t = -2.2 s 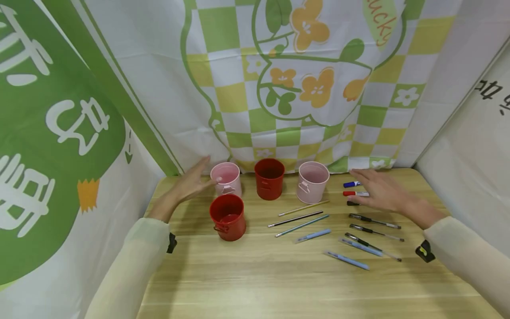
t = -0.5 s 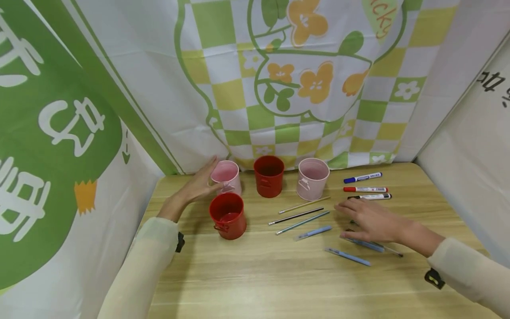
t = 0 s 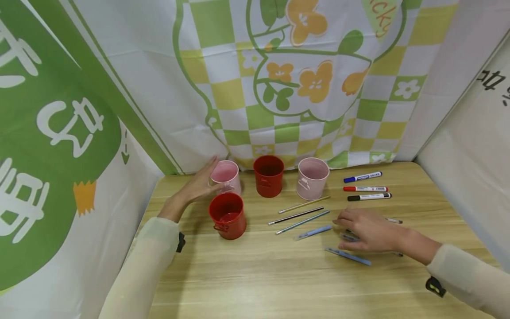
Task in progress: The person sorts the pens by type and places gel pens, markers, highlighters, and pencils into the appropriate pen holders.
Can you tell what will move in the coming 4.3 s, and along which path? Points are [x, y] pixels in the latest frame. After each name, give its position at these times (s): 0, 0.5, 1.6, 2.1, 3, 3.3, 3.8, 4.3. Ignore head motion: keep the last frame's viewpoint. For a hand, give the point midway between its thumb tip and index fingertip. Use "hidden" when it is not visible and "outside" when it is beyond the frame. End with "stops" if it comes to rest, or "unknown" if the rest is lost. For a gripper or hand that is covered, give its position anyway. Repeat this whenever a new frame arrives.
light blue pen: [349, 257] [349, 257] [349, 257] [343, 254] [338, 251] [333, 248] [333, 234] [336, 228]
right hand: [328, 232] [326, 240] [323, 251] [322, 249] [322, 247] [321, 245] [320, 233] [319, 217]

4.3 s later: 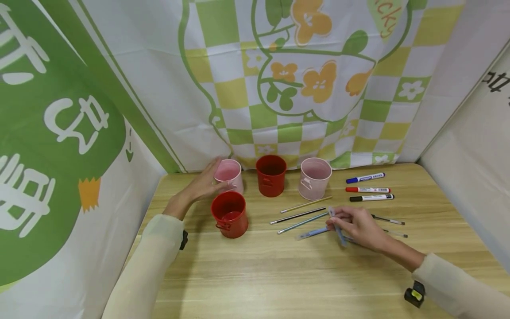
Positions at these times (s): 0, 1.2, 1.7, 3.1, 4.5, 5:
light blue pen: [338, 229] [316, 199] [304, 186] [271, 164] [247, 163] [245, 165]
right hand: [321, 217] [308, 188] [296, 174] [268, 156] [243, 157] [240, 161]

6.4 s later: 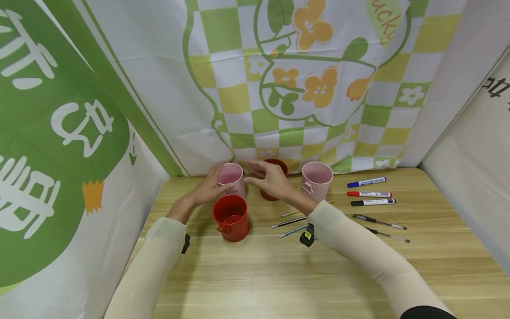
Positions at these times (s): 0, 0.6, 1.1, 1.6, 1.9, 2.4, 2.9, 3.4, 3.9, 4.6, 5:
right hand: [239, 172] [248, 179] [255, 188] [265, 198] [271, 203] [280, 215] [289, 225] [296, 232] [298, 237] stops

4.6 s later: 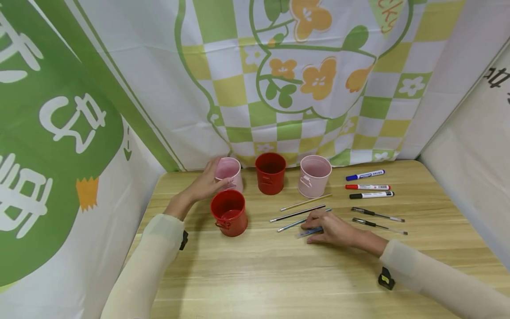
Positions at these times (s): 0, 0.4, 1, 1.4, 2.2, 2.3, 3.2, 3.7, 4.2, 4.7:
light blue pen: [312, 231] [311, 231] [311, 231] [310, 231] [304, 217] [303, 215] [298, 206] [288, 193] [280, 180] [269, 172]
right hand: [296, 233] [295, 233] [295, 233] [295, 231] [294, 217] [293, 215] [284, 198] [280, 187] [273, 175] [265, 164]

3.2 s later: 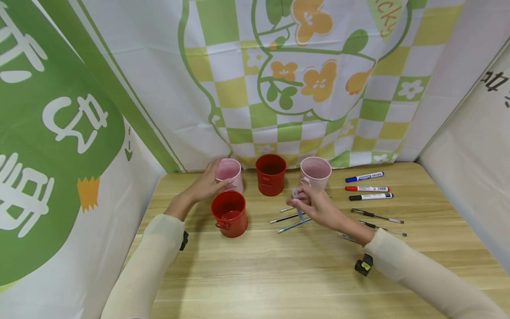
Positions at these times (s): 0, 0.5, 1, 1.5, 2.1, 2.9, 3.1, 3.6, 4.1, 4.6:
light blue pen: [299, 206] [289, 193] [280, 181] [269, 173] [258, 164] [250, 159] [248, 161] [241, 167] [239, 169] [229, 173]
right hand: [285, 199] [280, 188] [274, 176] [266, 165] [255, 157] [247, 152] [244, 155] [238, 160] [236, 164] [233, 163]

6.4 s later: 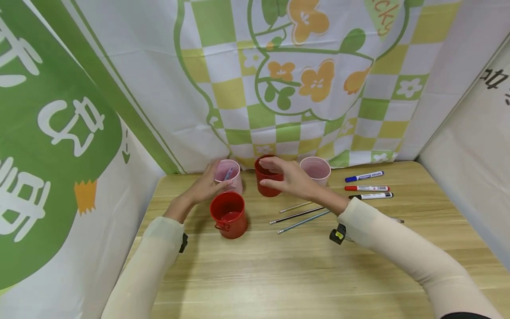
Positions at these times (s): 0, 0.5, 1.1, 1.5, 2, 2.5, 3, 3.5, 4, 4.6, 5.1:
right hand: [254, 172] [266, 182] [281, 196] [293, 204] [305, 212] [320, 219] [329, 225] [334, 233] [335, 237] stops

